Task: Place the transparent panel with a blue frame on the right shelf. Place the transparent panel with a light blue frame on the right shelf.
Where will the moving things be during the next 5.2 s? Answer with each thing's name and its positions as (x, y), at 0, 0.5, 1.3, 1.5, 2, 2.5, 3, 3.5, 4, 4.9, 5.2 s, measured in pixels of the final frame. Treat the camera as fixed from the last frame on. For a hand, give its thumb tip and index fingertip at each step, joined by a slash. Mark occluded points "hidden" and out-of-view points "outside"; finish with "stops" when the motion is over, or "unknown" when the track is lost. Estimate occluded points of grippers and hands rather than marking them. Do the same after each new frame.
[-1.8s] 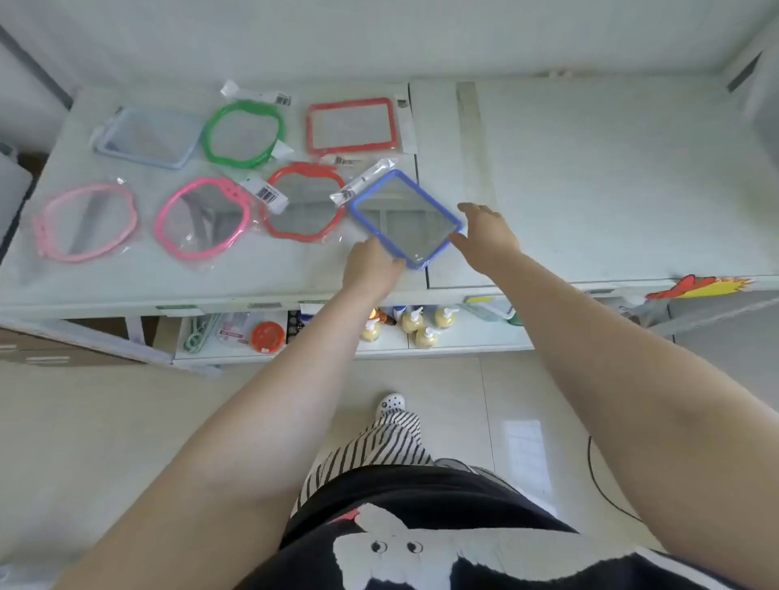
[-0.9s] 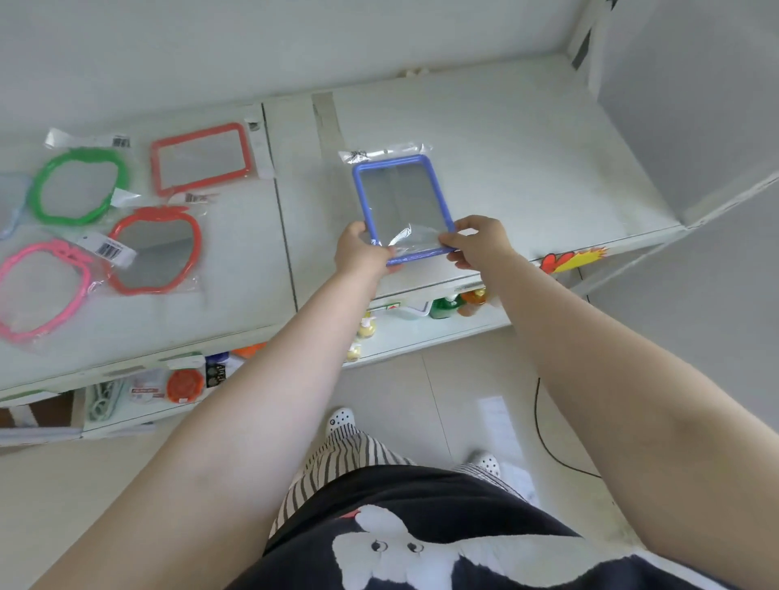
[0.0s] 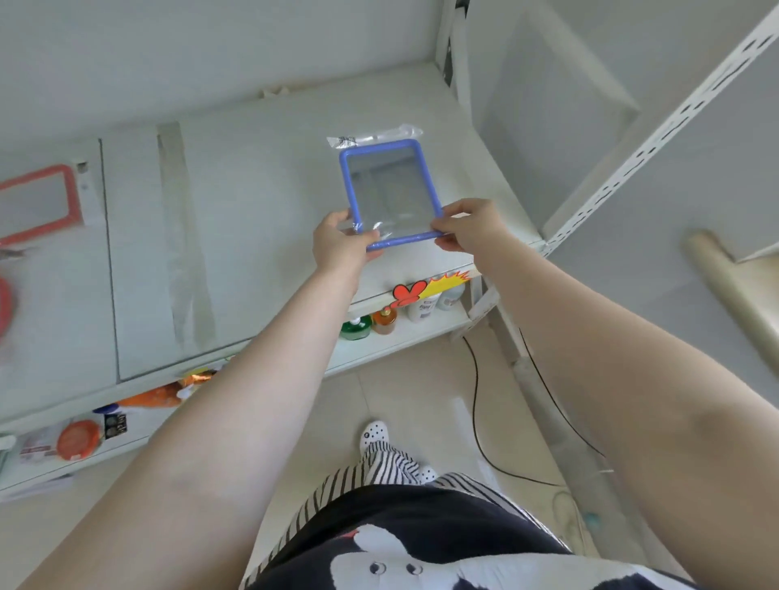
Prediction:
blue-framed rectangular mirror: (391, 193) (418, 125) (415, 118) (415, 121) (417, 118) stops
left hand: (378, 234)/(356, 216) (408, 146)/(389, 138) (408, 138)/(393, 131) (407, 145)/(395, 135) (395, 136)/(378, 121) (305, 210)/(290, 179) (213, 376)/(190, 342) (10, 561)/(6, 522) outside outside outside
right hand: (434, 224)/(444, 218) (460, 125)/(471, 120) (451, 131)/(453, 127) (451, 136)/(455, 130) (441, 122)/(448, 110) (361, 187)/(355, 158) (267, 312)/(247, 278) (107, 443)/(69, 412) outside outside outside

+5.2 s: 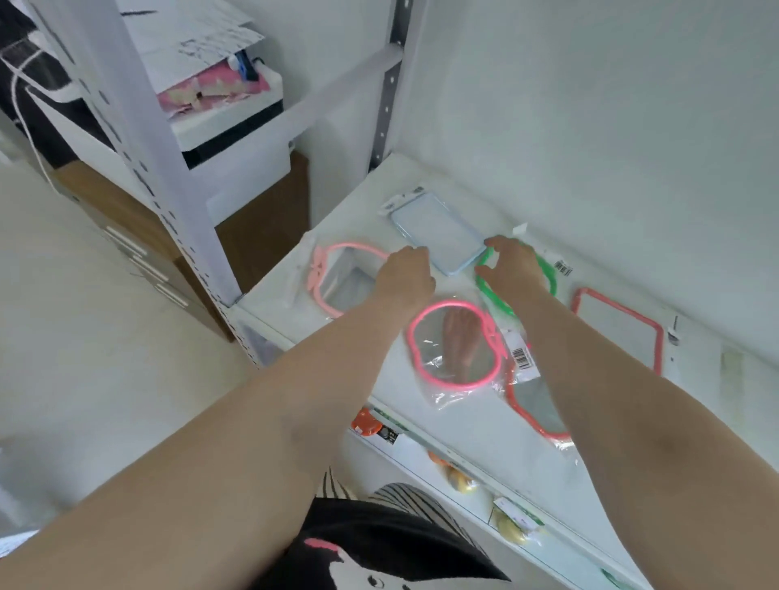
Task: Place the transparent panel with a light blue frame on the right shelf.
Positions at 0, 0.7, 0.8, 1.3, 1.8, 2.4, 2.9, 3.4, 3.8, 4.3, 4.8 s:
light blue-framed rectangular mirror: (438, 231) (436, 234) (437, 233) (476, 233) (541, 374) outside outside outside outside outside outside
left hand: (424, 276)/(418, 258) (430, 262)/(422, 261) (425, 258)/(421, 251) (452, 275)/(445, 258) (496, 428)/(502, 391) outside outside outside outside outside outside
right hand: (483, 266)/(486, 241) (463, 251)/(477, 233) (466, 248)/(482, 232) (514, 272)/(523, 255) (575, 460)/(593, 449) outside outside outside outside outside outside

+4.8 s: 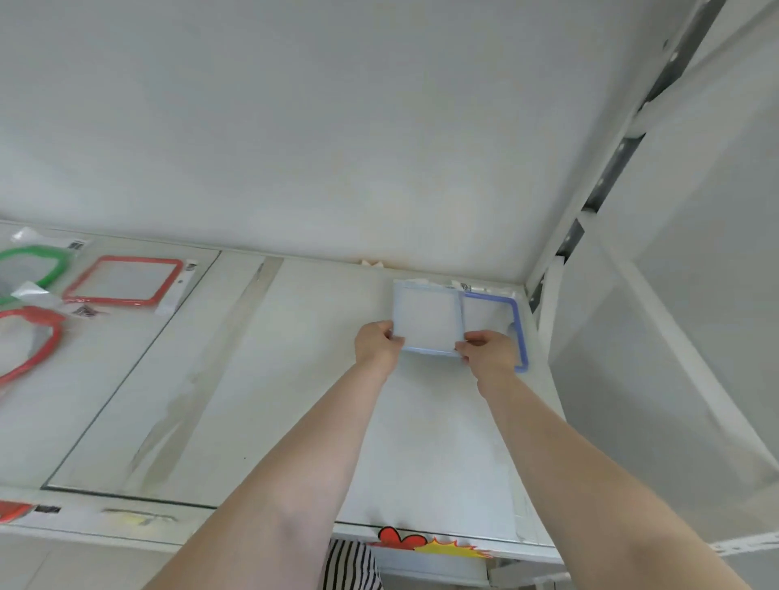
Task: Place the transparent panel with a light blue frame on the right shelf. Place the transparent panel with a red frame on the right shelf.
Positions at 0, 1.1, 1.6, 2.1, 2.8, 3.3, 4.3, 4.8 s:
left hand: (397, 341)/(399, 338) (414, 352)/(388, 318) (400, 356)/(382, 327) (256, 419)/(252, 376) outside outside outside/(6, 259) (54, 289)/(69, 290)
right hand: (451, 347)/(459, 341) (466, 353)/(476, 348) (458, 355)/(467, 339) (327, 406)/(327, 375) outside outside (52, 304)/(87, 292) (115, 294)/(147, 296)

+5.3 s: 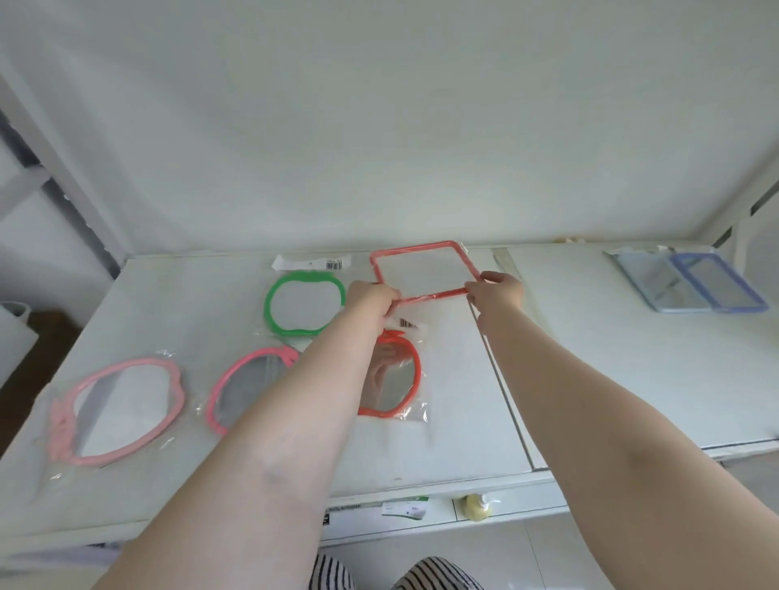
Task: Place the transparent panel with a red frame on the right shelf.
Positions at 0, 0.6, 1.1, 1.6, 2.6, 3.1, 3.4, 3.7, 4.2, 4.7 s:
red-framed rectangular mirror: (426, 271) (444, 310) (507, 437) (719, 522) (760, 384) (681, 326) (651, 314) (619, 283) (604, 285) (604, 287)
left hand: (397, 301)/(393, 297) (429, 352)/(425, 353) (470, 519)/(453, 486) outside/(677, 575) outside/(729, 400) (703, 374)/(671, 346) (670, 351)/(648, 330) (627, 312)/(613, 299) (607, 309)/(591, 299) (638, 312)/(593, 284)
right hand: (468, 286)/(481, 275) (471, 350)/(470, 348) (584, 517)/(575, 507) outside outside (762, 358)/(746, 344) (720, 339)/(706, 326) (680, 307)/(669, 294) (658, 305)/(650, 297) (663, 305)/(663, 292)

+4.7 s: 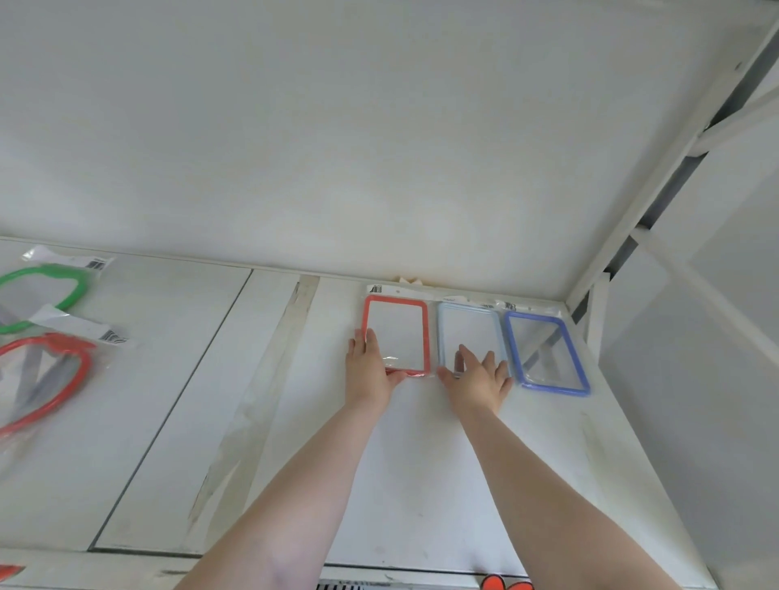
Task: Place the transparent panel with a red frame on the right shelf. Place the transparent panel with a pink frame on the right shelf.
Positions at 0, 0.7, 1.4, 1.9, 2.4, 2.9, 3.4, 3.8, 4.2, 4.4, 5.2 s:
left hand: (404, 370)/(365, 329) (410, 364)/(376, 324) (439, 362)/(434, 333) (323, 408)/(334, 373) (44, 531)/(85, 460) outside outside outside outside outside outside
right hand: (443, 367)/(459, 352) (464, 361)/(472, 349) (512, 353)/(529, 336) (387, 404)/(384, 373) (180, 466)/(182, 419) outside outside outside outside outside outside

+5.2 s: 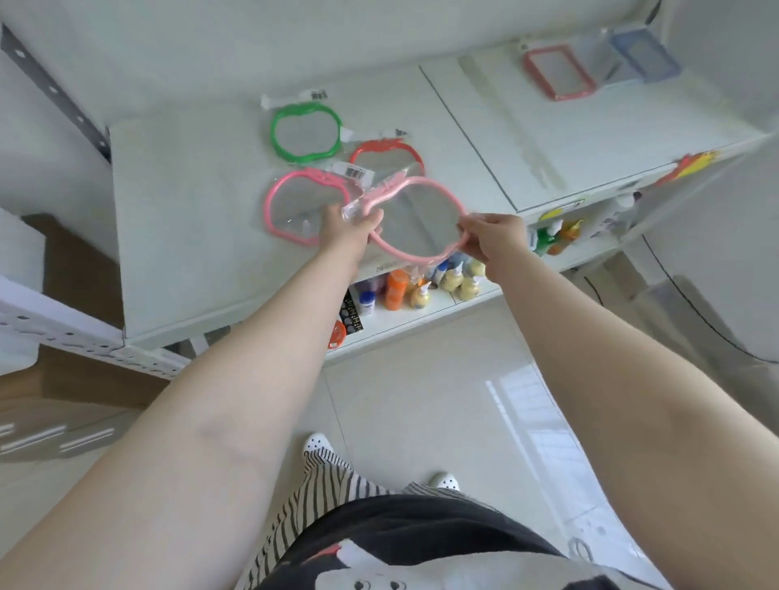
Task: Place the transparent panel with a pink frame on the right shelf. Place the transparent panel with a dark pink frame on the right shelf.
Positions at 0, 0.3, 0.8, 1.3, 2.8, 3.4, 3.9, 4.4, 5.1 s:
light pink apple-shaped mirror: (415, 220) (523, 239) (630, 203) (688, 172) (730, 105) (715, 104) stops
left hand: (383, 210)/(355, 210) (489, 256)/(488, 254) (600, 209)/(592, 204) (655, 174)/(647, 171) (696, 78)/(687, 71) (696, 99)/(687, 83) (694, 100)/(687, 78) (704, 96)/(692, 79) (662, 136)/(644, 116)
right hand: (458, 227)/(462, 231) (563, 254)/(568, 250) (665, 233)/(674, 227) (718, 202)/(728, 198) (771, 113)/(773, 108) (746, 112)/(744, 112) (742, 112)/(741, 109) (751, 103)/(756, 91) (696, 122)/(680, 101)

